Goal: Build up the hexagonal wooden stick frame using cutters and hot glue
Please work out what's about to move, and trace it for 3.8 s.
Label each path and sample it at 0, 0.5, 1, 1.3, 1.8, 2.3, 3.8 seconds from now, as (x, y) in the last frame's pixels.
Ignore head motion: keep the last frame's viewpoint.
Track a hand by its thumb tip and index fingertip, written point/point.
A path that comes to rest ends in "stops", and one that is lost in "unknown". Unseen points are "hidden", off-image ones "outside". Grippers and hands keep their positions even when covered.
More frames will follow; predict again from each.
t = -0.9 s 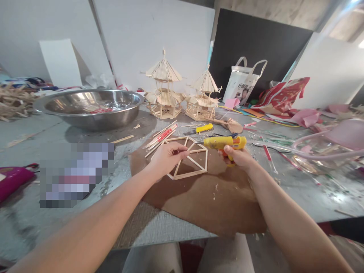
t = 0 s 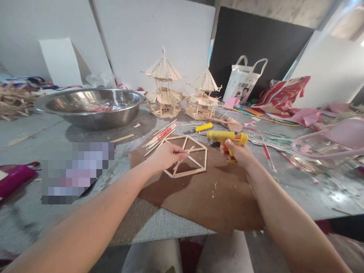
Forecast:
short wooden stick: (185, 155) (193, 164) (191, 166) (191, 167) (190, 169) stops
left hand: (189, 154)/(187, 157) (196, 167)/(193, 167) (195, 167)/(193, 168) (194, 168)/(191, 169) stops

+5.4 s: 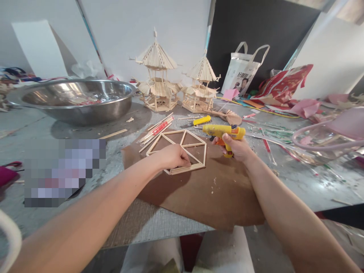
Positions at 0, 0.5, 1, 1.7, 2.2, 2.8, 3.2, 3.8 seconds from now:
yellow hot glue gun: (225, 133) (225, 133) (225, 133) (225, 134) (225, 133) (228, 132) (244, 124) (251, 124)
left hand: (190, 166)/(187, 168) (191, 167)/(187, 169) (183, 167)/(185, 168) (183, 168)/(185, 168) (183, 168)/(185, 168) (183, 149)/(178, 152) (166, 137)/(164, 138) (155, 136)/(150, 135)
right hand: (224, 135)/(217, 141) (224, 135)/(217, 141) (224, 135)/(217, 142) (224, 135)/(218, 141) (224, 135)/(217, 141) (228, 132)/(220, 138) (235, 124)/(239, 126) (247, 128)/(249, 126)

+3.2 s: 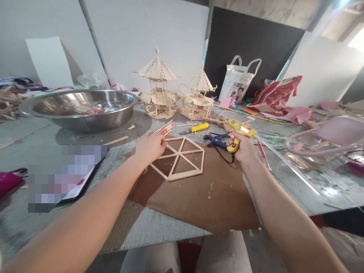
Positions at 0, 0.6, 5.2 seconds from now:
left hand: (166, 144)/(164, 145) (155, 142)/(151, 141) (161, 142)/(160, 145)
right hand: (231, 132)/(235, 133) (242, 134)/(245, 133) unknown

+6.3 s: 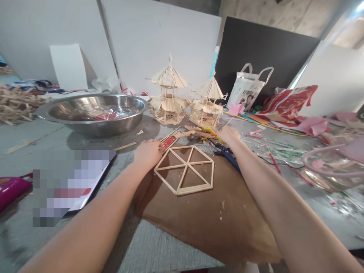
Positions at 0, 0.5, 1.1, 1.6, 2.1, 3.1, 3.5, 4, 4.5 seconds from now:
long wooden stick: hidden hidden hidden hidden hidden (174, 127) (208, 166) (210, 171) (207, 177)
left hand: (162, 148)/(162, 149) (156, 153)/(154, 152) (163, 152)/(158, 152) (156, 157)/(154, 153) (155, 151)/(153, 149) (164, 141)/(163, 141) (201, 175)/(197, 175) (199, 181)/(196, 180) (199, 183)/(197, 183)
right hand: (213, 130)/(219, 132) (209, 159)/(208, 158) (213, 163)/(210, 163) (216, 160)/(212, 162) (216, 160)/(212, 162) (217, 157)/(214, 157) (223, 151)/(221, 154) (225, 152)/(224, 153) (214, 177)/(211, 177)

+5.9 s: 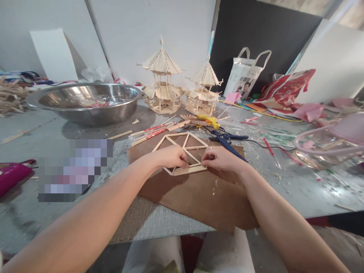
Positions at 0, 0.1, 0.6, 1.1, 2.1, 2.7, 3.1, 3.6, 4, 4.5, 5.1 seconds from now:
long wooden stick: (198, 165) (198, 165) (198, 165) (198, 165) (198, 164) (200, 155) (198, 150) (200, 136) (193, 118) (186, 109) (183, 107)
blue-handled cutters: (225, 139) (225, 139) (225, 139) (225, 139) (225, 139) (225, 139) (225, 139) (224, 138) (226, 137) (229, 130) (234, 119)
black power cord: (257, 143) (257, 143) (257, 143) (257, 143) (257, 143) (257, 143) (257, 143) (257, 143) (257, 143) (202, 130) (223, 133)
left hand: (188, 167)/(186, 169) (188, 168)/(186, 169) (187, 167)/(186, 169) (187, 168)/(188, 169) (187, 167)/(187, 169) (197, 156)/(191, 160) (196, 154)/(189, 157) (189, 141)/(185, 150) (181, 131)/(180, 140) (176, 125)/(177, 135) (174, 124)/(175, 133)
right hand: (203, 164)/(203, 165) (203, 164)/(203, 166) (203, 164)/(203, 165) (203, 165)/(203, 165) (203, 164)/(203, 166) (202, 156)/(203, 157) (201, 155)/(200, 156) (224, 142)/(230, 142) (231, 145)/(235, 144) (236, 137)/(240, 136) (237, 129)/(241, 129)

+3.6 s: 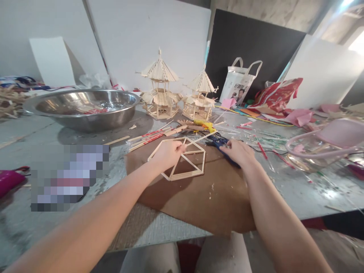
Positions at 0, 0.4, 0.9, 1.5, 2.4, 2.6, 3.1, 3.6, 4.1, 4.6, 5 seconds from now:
long wooden stick: (196, 141) (189, 124) (183, 116) (180, 114) (184, 116) (184, 119) (189, 110) (210, 117) (202, 112) (213, 111) (231, 125)
blue-handled cutters: (220, 143) (222, 142) (225, 135) (229, 125) (244, 116) (230, 124) (218, 136) (214, 142) (220, 143) (229, 139) (256, 127)
black power cord: (253, 149) (253, 149) (198, 135) (219, 138) (234, 136) (223, 140) (222, 154) (218, 158) (207, 149) (202, 165) (203, 166)
left hand: (186, 146)/(182, 155) (178, 136)/(177, 145) (174, 131)/(174, 141) (171, 130)/(173, 139) (174, 132)/(176, 139) (174, 132)/(177, 138) (182, 127)/(184, 135) (211, 127)/(216, 129) (205, 119)/(205, 120) (215, 114)/(214, 120) (218, 132)/(216, 139)
right hand: (220, 146)/(226, 146) (227, 149)/(231, 149) (231, 142)/(235, 141) (232, 135)/(236, 134) (246, 126)/(247, 138) (236, 136)/(238, 145) (232, 143)/(231, 155) (228, 147)/(228, 159) (233, 149)/(233, 158) (239, 142)/(238, 148) (258, 129)/(254, 134)

